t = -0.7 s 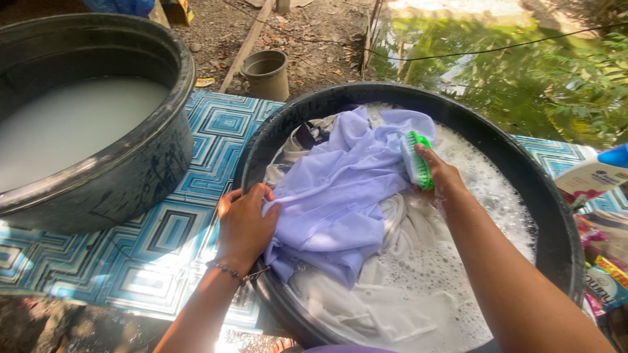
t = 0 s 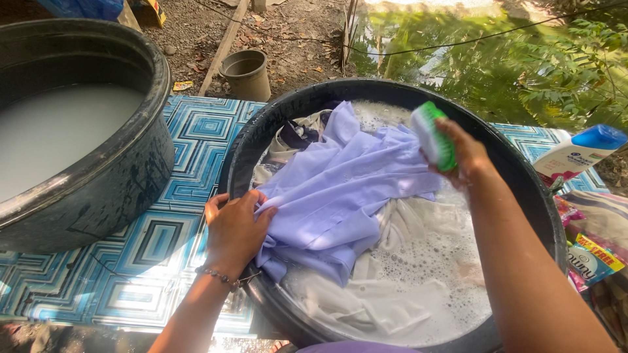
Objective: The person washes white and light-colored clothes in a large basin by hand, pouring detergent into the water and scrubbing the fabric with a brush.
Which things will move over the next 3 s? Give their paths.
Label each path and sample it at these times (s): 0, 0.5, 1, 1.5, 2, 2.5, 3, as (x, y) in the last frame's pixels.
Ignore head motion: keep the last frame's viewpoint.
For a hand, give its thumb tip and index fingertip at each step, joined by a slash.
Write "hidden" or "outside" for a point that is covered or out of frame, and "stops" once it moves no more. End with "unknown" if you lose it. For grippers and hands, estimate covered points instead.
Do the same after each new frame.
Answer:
green scrub brush: (434, 136) (448, 130) (455, 169) (427, 190) (461, 125) (423, 186) (429, 190)
lavender garment: (339, 191) (339, 197) (336, 194) (330, 196) (339, 200) (331, 206) (330, 204)
left hand: (274, 209)/(264, 206) (274, 208)/(265, 205) (278, 219)/(268, 202) (279, 221)/(266, 211) (270, 208)/(263, 209) (269, 216)/(261, 215) (267, 218)/(259, 215)
right hand: (436, 122)/(429, 136) (453, 120)/(445, 124) (450, 155)/(445, 167) (424, 178)/(423, 193) (467, 112)/(461, 122) (414, 179)/(427, 186) (417, 186)/(427, 191)

